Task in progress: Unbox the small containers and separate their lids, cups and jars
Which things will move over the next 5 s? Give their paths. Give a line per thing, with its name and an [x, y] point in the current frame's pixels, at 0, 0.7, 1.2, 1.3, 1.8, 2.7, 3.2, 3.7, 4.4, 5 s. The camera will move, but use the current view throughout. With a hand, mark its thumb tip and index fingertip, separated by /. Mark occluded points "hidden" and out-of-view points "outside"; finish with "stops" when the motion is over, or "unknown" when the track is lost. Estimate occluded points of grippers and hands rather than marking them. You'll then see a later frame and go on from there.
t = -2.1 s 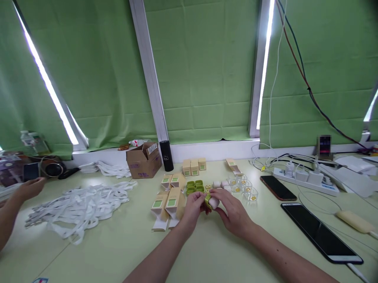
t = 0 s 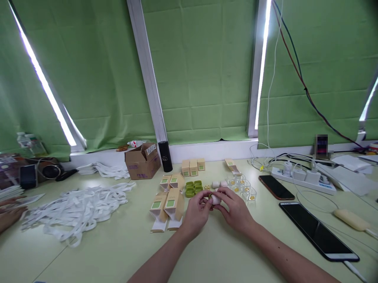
small white jar: [216, 200] [216, 200] [215, 199] [215, 200] [215, 199] [215, 200] [213, 201] [217, 198] [224, 187] [224, 193]
green square lid: [210, 200] hidden hidden hidden hidden [210, 199] [211, 200] [211, 200] [208, 193] [205, 191]
left hand: [214, 199]/[214, 194] [213, 201]/[215, 195] [213, 200]/[215, 196] [213, 200]/[215, 196] [213, 199]/[213, 197] [214, 202]/[215, 193] [211, 203]/[219, 197] [216, 208]/[214, 192] [209, 197]/[206, 188] [206, 194]/[202, 185]
right hand: [218, 203]/[212, 193] [218, 203]/[212, 195] [219, 203]/[211, 195] [219, 203]/[211, 195] [217, 203]/[210, 196] [219, 204]/[211, 196] [220, 205]/[210, 196] [219, 202]/[214, 196] [228, 186]/[223, 187] [222, 197]/[222, 184]

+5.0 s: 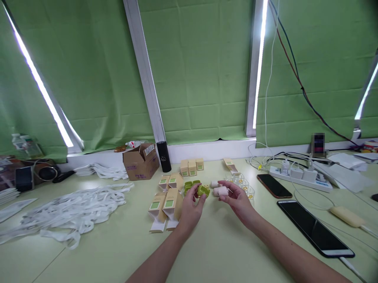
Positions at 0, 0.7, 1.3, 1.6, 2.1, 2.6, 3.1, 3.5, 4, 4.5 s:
green square lid: [204, 191] [204, 192] [203, 192] [203, 191] [204, 192] [207, 191] [211, 195] [214, 197] stops
left hand: [204, 194]/[201, 185] [204, 194]/[201, 185] [204, 194]/[201, 186] [204, 194]/[201, 186] [206, 196]/[202, 186] [211, 198]/[203, 189] [208, 197]/[214, 201] [212, 198]/[213, 196] [211, 200]/[211, 193] [209, 199]/[210, 198]
right hand: [220, 196]/[220, 184] [236, 198]/[226, 194] [234, 200]/[222, 193] [227, 204]/[216, 193] [226, 202]/[216, 190] [220, 204]/[213, 190] [214, 208]/[213, 191] [216, 205]/[216, 192] stops

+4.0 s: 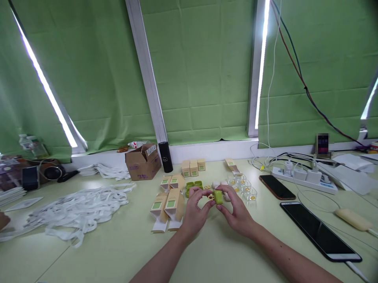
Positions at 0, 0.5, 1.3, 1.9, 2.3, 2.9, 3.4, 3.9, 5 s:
green square lid: [218, 197] [217, 198] [216, 197] [215, 197] [215, 200] [216, 203] [217, 203] [216, 201] [197, 186]
left hand: [213, 201]/[212, 194] [211, 199]/[211, 199] [214, 201]/[211, 198] [213, 206]/[213, 190] [214, 207]/[214, 194] [217, 210]/[218, 197] [217, 209]/[218, 195] [215, 207]/[216, 194] [197, 190]/[194, 182]
right hand: [219, 204]/[217, 191] [219, 205]/[216, 192] [217, 203]/[214, 190] [220, 203]/[215, 191] [221, 202]/[214, 196] [222, 202]/[216, 204] [222, 200]/[219, 205] [222, 200]/[218, 204] [219, 194]/[216, 199]

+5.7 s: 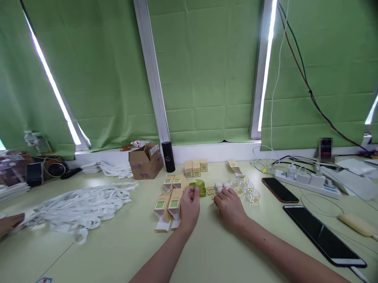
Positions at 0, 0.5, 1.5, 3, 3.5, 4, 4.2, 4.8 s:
green square lid: [199, 185] [200, 186] [204, 200] stops
left hand: [200, 186]/[198, 193] [197, 185]/[198, 192] [201, 205]/[204, 208] [198, 195]/[201, 193] [207, 198]/[206, 208] [206, 199]/[205, 209] [206, 199]/[205, 209] [204, 198]/[206, 201]
right hand: [220, 205]/[218, 207] [218, 214]/[217, 217] [219, 213]/[216, 215] [221, 210]/[219, 210] [219, 181]/[215, 181] [211, 168]/[207, 161] [208, 169]/[205, 158] [210, 169]/[208, 162]

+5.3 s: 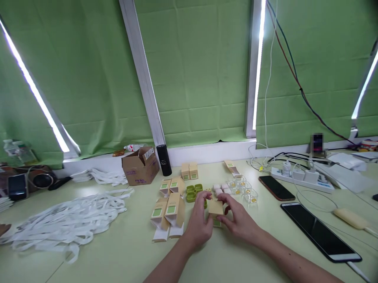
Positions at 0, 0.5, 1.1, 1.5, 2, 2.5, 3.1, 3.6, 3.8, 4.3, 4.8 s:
tan carton with green label: [216, 208] [217, 211] [216, 209] [218, 209] [219, 206] [221, 203] [222, 206] [223, 207] [223, 204] [219, 201] [218, 204]
left hand: [211, 216]/[212, 196] [202, 212]/[206, 198] [211, 215]/[212, 199] [220, 219]/[214, 200] [217, 217]/[213, 198] [215, 212]/[219, 202] [217, 213]/[223, 206] [217, 214]/[223, 206] [218, 214]/[222, 204] [216, 210]/[218, 201] [215, 213]/[218, 194]
right hand: [221, 217]/[217, 200] [233, 201]/[228, 192] [233, 204]/[225, 194] [233, 207]/[223, 199] [227, 207]/[223, 198] [226, 212]/[221, 192] [228, 213]/[223, 192] [229, 212]/[223, 191] [233, 206]/[227, 189] [240, 203]/[226, 202] [235, 199]/[225, 195]

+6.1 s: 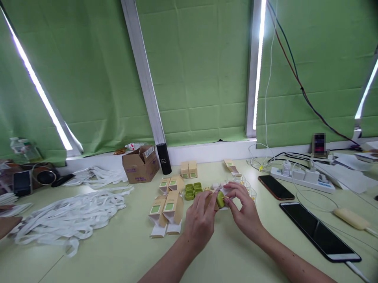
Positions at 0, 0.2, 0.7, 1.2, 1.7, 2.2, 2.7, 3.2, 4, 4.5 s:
tan carton with green label: [211, 200] [209, 199] [202, 191] [207, 192] [206, 192] [215, 198] [218, 191] stops
clear container with green lid: [220, 200] [222, 197] [226, 198] [222, 210] [224, 213] stops
left hand: [212, 207]/[218, 192] [210, 205]/[215, 190] [200, 197]/[199, 182] [204, 195]/[198, 184] [200, 190]/[201, 186] [206, 194]/[209, 188] [215, 207]/[211, 187] [216, 206]/[211, 187] [215, 205]/[211, 188] [214, 214]/[211, 189]
right hand: [227, 198]/[227, 202] [230, 195]/[228, 199] [232, 192]/[231, 196] [225, 203]/[224, 207] [225, 200]/[220, 197] [221, 202]/[217, 195] [224, 197]/[221, 189] [223, 198]/[221, 189] [221, 199]/[220, 190] [222, 197]/[220, 192]

